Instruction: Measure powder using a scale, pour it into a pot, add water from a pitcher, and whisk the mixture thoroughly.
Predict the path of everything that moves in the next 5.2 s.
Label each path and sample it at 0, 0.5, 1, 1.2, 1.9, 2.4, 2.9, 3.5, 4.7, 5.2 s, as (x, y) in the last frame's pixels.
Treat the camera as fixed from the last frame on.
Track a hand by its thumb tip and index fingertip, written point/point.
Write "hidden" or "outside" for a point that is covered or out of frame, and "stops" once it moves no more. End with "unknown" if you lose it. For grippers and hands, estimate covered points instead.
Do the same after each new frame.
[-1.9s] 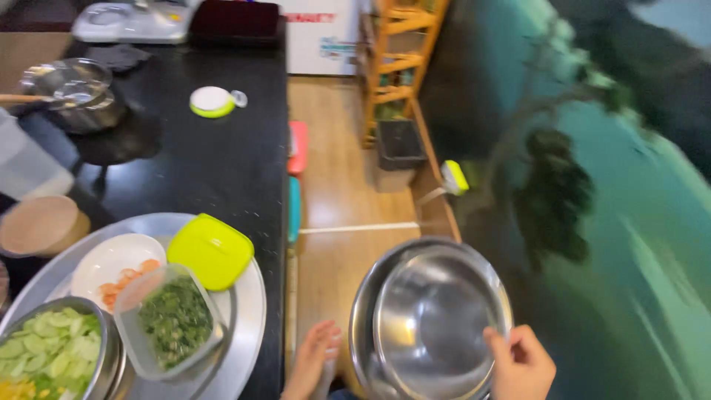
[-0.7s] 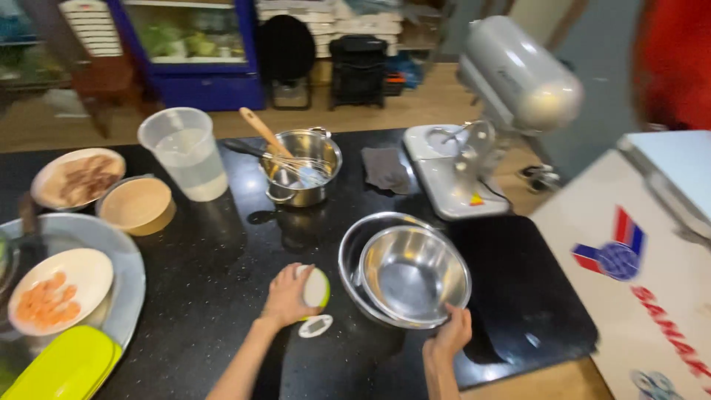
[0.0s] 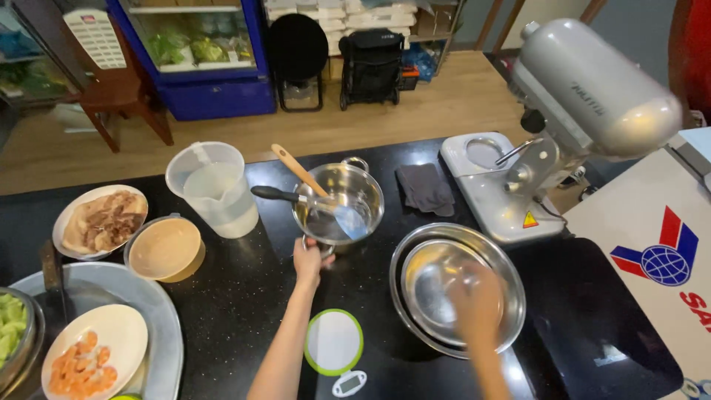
two-handled steel pot: (338, 206) (334, 267) (260, 290) (260, 292) (247, 331) (330, 381) (328, 372) (328, 380) hidden hidden
whisk and blue spatula with wooden handle: (317, 198) (328, 228) (374, 233) (376, 240) (367, 244) stops
left hand: (313, 247)/(313, 241) (290, 307)/(291, 301) (251, 369)/(247, 354) (257, 365)/(255, 348) outside/(222, 392) outside outside/(265, 395) outside outside outside
right hand: (450, 277)/(463, 268) (322, 232)/(334, 217) (369, 215)/(384, 189) (367, 231)/(379, 204) (350, 288)/(356, 282) outside outside outside outside outside

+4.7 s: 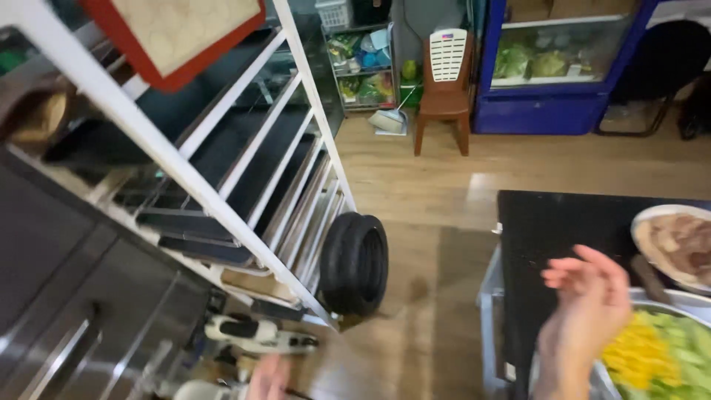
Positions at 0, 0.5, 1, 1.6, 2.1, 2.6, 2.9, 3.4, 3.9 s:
left hand: (288, 319)/(288, 308) (439, 179)/(444, 167) (420, 162)/(415, 157) (634, 62)/(636, 61) (651, 187)/(653, 191) outside outside outside outside
right hand: (580, 259)/(568, 250) (623, 156)/(629, 146) (650, 141)/(665, 136) outside outside outside outside outside outside

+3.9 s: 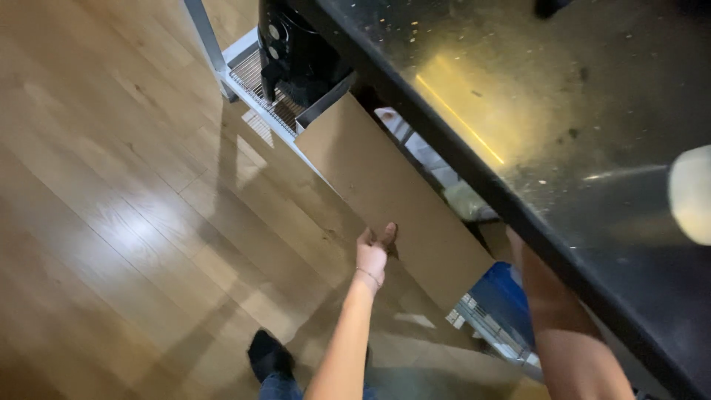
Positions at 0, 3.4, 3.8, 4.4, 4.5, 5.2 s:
right hand: (515, 218)/(507, 212) outside outside outside outside outside

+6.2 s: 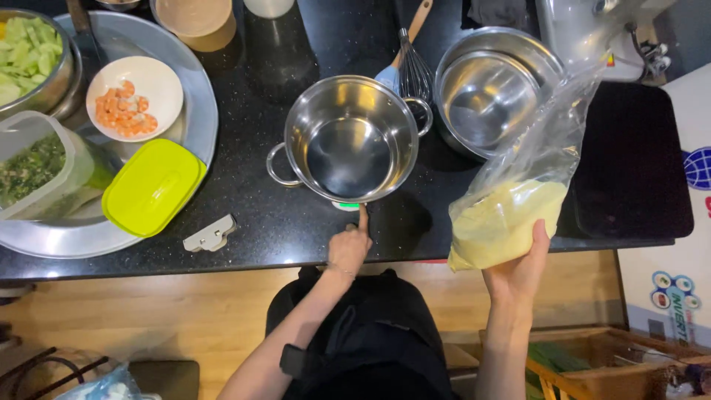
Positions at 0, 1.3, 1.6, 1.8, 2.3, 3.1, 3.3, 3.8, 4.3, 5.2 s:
clear plastic bag of yellow powder: (517, 198) (520, 380) (524, 386) (528, 391) outside outside outside outside (542, 305) (454, 107)
left hand: (368, 236)/(361, 202) (377, 242)/(363, 211) (385, 234)/(368, 200) (386, 232)/(366, 193) (387, 234)/(369, 193) (384, 231)/(367, 192) (382, 228)/(365, 190) (382, 233)/(363, 195) (367, 248)/(361, 240) (374, 89)/(388, 63)
right hand: (543, 220)/(519, 193) outside/(506, 387) unknown

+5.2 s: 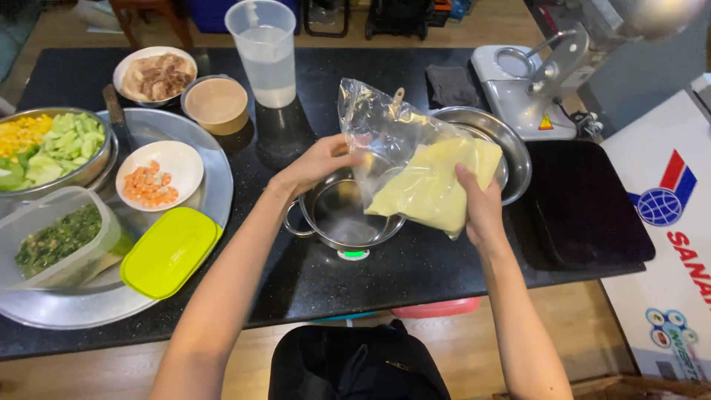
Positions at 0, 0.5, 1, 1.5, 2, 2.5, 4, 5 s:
clear plastic bag of yellow powder: (424, 167) (436, 160) (398, 167) (394, 167) (380, 176) (404, 178) (420, 176) (428, 185)
left hand: (362, 157)/(371, 138) (355, 167)/(353, 158) (339, 184)/(334, 177) (331, 173)/(322, 142) (295, 230)/(257, 195) (306, 312)/(276, 291) (302, 326)/(284, 311) (378, 202)/(392, 190)
right hand: (461, 166)/(462, 154) (472, 159)/(484, 143) (430, 158)/(460, 135) (418, 159)/(447, 129) (405, 166)/(428, 133) (434, 163)/(456, 140) (461, 167)/(484, 144) (479, 173)/(490, 161)

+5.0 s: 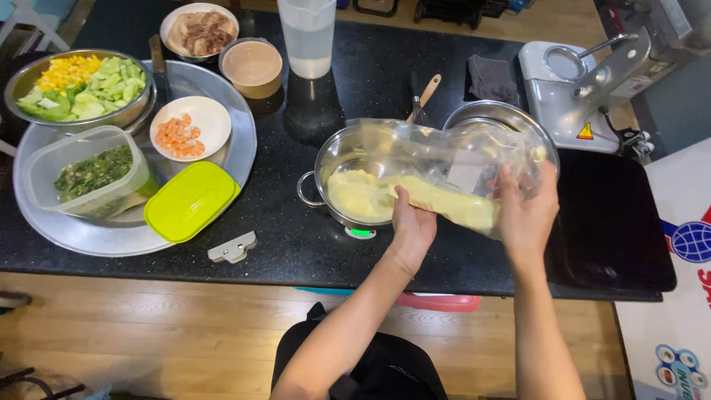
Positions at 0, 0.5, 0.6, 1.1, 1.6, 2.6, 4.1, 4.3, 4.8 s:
clear plastic bag of yellow powder: (450, 176) (458, 176) (461, 178) (461, 191) (455, 173) (434, 239) outside outside outside
left hand: (396, 186)/(413, 176) (394, 181)/(414, 172) (395, 181)/(413, 173) (402, 181)/(412, 172) (399, 170)/(413, 163) (470, 213)/(443, 186) outside outside outside
right hand: (504, 169)/(518, 158) (506, 182)/(522, 172) (510, 190)/(522, 181) (507, 220)/(499, 214) (503, 190)/(523, 182) (437, 250)/(414, 235) outside/(124, 398) (153, 395)/(158, 380) outside/(197, 389)

